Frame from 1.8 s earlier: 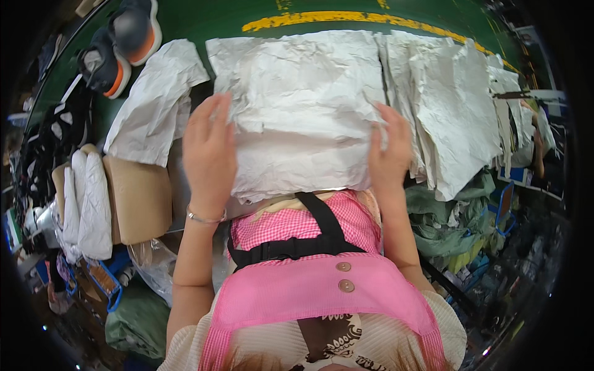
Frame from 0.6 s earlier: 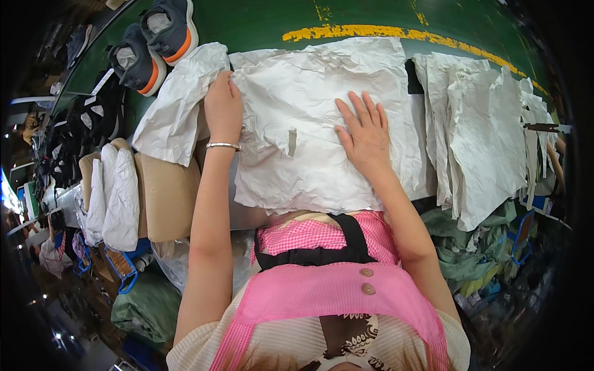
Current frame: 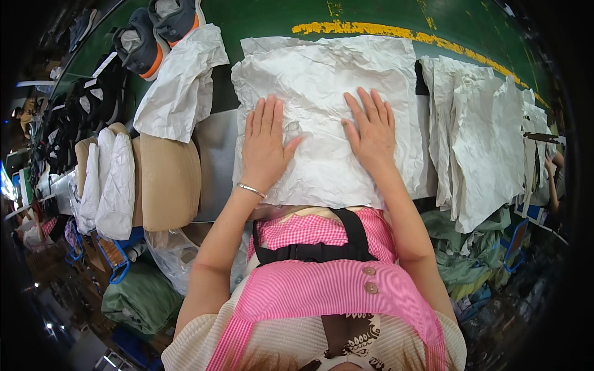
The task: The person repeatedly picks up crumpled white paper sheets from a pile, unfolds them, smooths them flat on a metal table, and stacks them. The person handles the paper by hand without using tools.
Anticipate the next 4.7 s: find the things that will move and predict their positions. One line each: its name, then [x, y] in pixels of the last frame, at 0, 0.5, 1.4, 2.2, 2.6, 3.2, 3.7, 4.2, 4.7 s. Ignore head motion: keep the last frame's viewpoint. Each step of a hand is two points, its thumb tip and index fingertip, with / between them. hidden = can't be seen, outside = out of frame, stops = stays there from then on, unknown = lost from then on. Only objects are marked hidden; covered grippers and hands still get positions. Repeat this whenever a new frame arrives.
creased white paper sheet: [179, 83] [179, 83] [319, 72] [328, 157] [288, 141] [315, 142] [334, 132] [325, 137] [307, 133]
left hand: [298, 135]/[282, 99] [204, 135]/[169, 115] [284, 122]/[285, 118] [285, 114]/[292, 103] [270, 138]/[267, 118] [221, 108]/[226, 100] [272, 113]/[255, 74] [261, 102]/[271, 53] [249, 113]/[260, 70]
right hand: [348, 122]/[350, 96] [386, 141]/[388, 120] [349, 119]/[342, 110] [399, 157]/[373, 127] [370, 129]/[364, 124] [419, 136]/[418, 127] [440, 169]/[440, 159] [419, 144]/[419, 134] [347, 131]/[341, 134]

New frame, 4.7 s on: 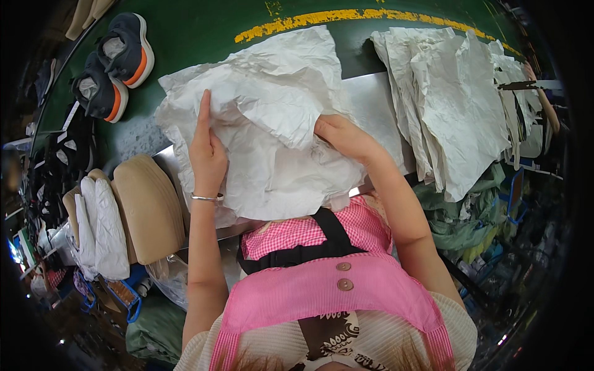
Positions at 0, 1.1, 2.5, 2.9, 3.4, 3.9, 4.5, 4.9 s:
creased white paper sheet: [269, 139] [263, 149] [267, 138] [278, 128] [283, 114] [291, 105] [257, 103] [380, 83]
left hand: [208, 134]/[206, 91] [235, 129]/[227, 95] [205, 100]/[211, 94] [243, 110]/[239, 78] [279, 139]/[270, 106] [277, 138]/[269, 106] [257, 145]/[247, 115] [272, 135]/[255, 93]
right hand: [307, 127]/[302, 131] [263, 117]/[254, 90] unknown

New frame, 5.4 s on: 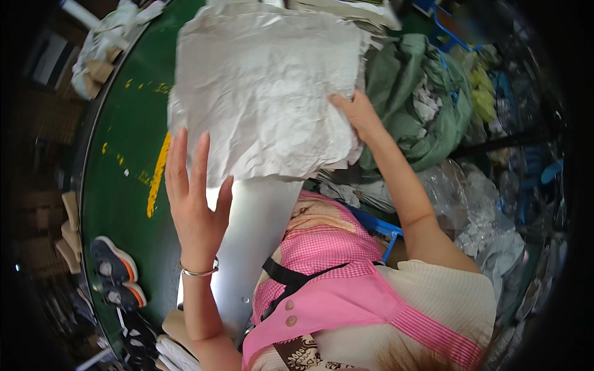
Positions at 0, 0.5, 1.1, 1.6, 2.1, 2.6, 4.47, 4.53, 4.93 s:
creased white paper sheet: [265, 93] [266, 103] [253, 115] [254, 123] [260, 126] [256, 124] [247, 117] stops
crumpled white paper sheet: hidden hidden hidden hidden hidden [439, 103] [204, 239] [204, 242] [213, 255]
left hand: [224, 180]/[207, 135] [291, 86]/[275, 51] [264, 101]/[258, 78] [256, 104]/[242, 83] [254, 101]/[247, 79] [262, 100]/[261, 72] [190, 243]/[202, 226] [197, 248]/[200, 232] [233, 259]/[194, 253]
right hand: [329, 96]/[330, 89] [404, 118]/[408, 104] [439, 145]/[442, 142] [444, 142]/[445, 136] [453, 143]/[452, 139] [460, 110]/[460, 102] [272, 168]/[248, 141] [257, 184]/[231, 156] [216, 258]/[200, 235]

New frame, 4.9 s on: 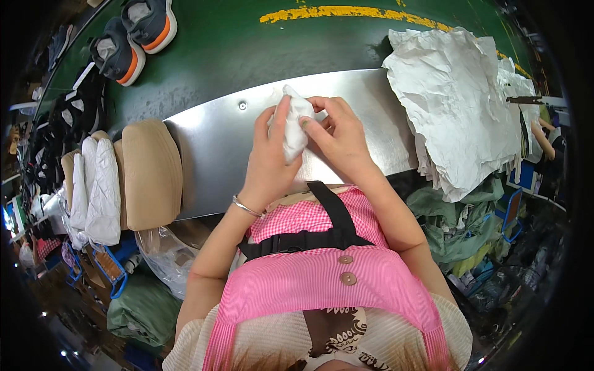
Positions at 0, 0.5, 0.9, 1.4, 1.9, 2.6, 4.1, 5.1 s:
crumpled white paper sheet: [296, 123] [298, 137] [286, 113] [300, 128] [280, 113] [313, 118] [272, 98] [262, 96]
left hand: [303, 148]/[284, 99] [271, 109]/[257, 88] [304, 117]/[280, 95] [292, 139]/[281, 109] [267, 118]/[256, 98] [272, 120]/[254, 85] [230, 101]/[238, 91] [185, 90]/[198, 80]
right hand: [301, 130]/[309, 96] [316, 138]/[319, 119] [309, 132]/[310, 119] [338, 113]/[328, 107] [321, 114]/[329, 87] [359, 94]/[351, 86] [308, 126]/[310, 101] [365, 76]/[366, 66]

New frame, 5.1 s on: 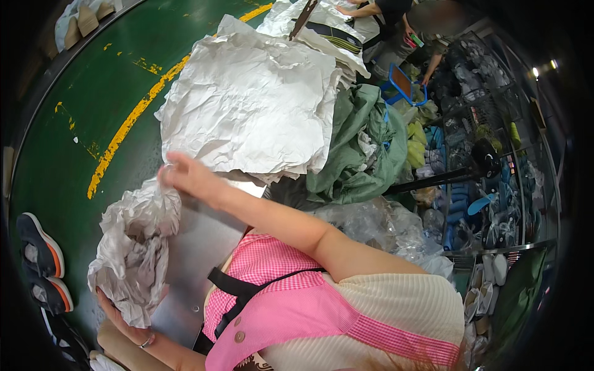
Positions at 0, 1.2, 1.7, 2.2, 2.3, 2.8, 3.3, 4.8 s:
crumpled white paper sheet: [137, 246] [132, 230] [149, 243] [141, 259] [140, 254] [157, 241] [148, 237] [139, 252]
left hand: [98, 289]/[99, 273] [133, 255]/[117, 240] [127, 291]/[118, 275] [126, 300]/[122, 272] [127, 301]/[125, 275] [143, 241]/[116, 224] [149, 244]/[121, 236] [81, 293]/[81, 292]
right hand: [162, 175]/[165, 157] [165, 215]/[160, 210] [202, 203]/[197, 192] [193, 237]/[177, 190] [187, 235]/[179, 204] [176, 189]/[172, 186] [161, 284]/[138, 276] [193, 219]/[172, 195]

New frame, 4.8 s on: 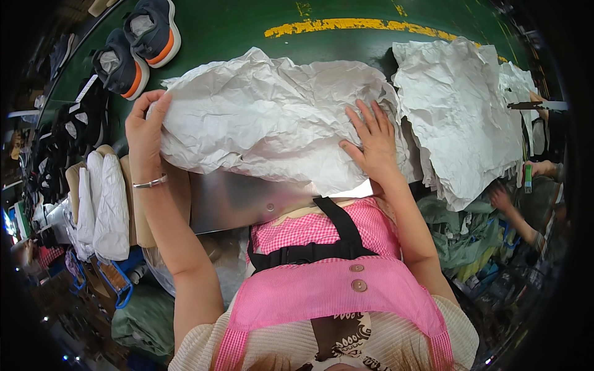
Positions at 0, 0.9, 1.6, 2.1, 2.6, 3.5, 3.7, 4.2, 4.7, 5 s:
crumpled white paper sheet: [277, 119] [294, 127] [263, 137] [276, 129] [292, 126] [288, 110] [283, 127] [290, 126] [303, 116] [366, 64]
left hand: [166, 95]/[166, 94] [270, 133]/[264, 102] [296, 146]/[278, 109] [286, 145]/[259, 111] [276, 128]/[256, 95] [316, 140]/[310, 109] [291, 137]/[286, 109] [233, 160]/[243, 151] [262, 146]/[255, 128] [295, 134]/[272, 85]
right hand: [343, 142]/[349, 110] [345, 122]/[347, 96] [302, 139]/[297, 108] [321, 141]/[318, 113] [360, 151]/[360, 124] [279, 93]/[263, 59] [274, 113]/[262, 80] [296, 155]/[287, 128] [309, 186]/[295, 150] [401, 105]/[391, 91]

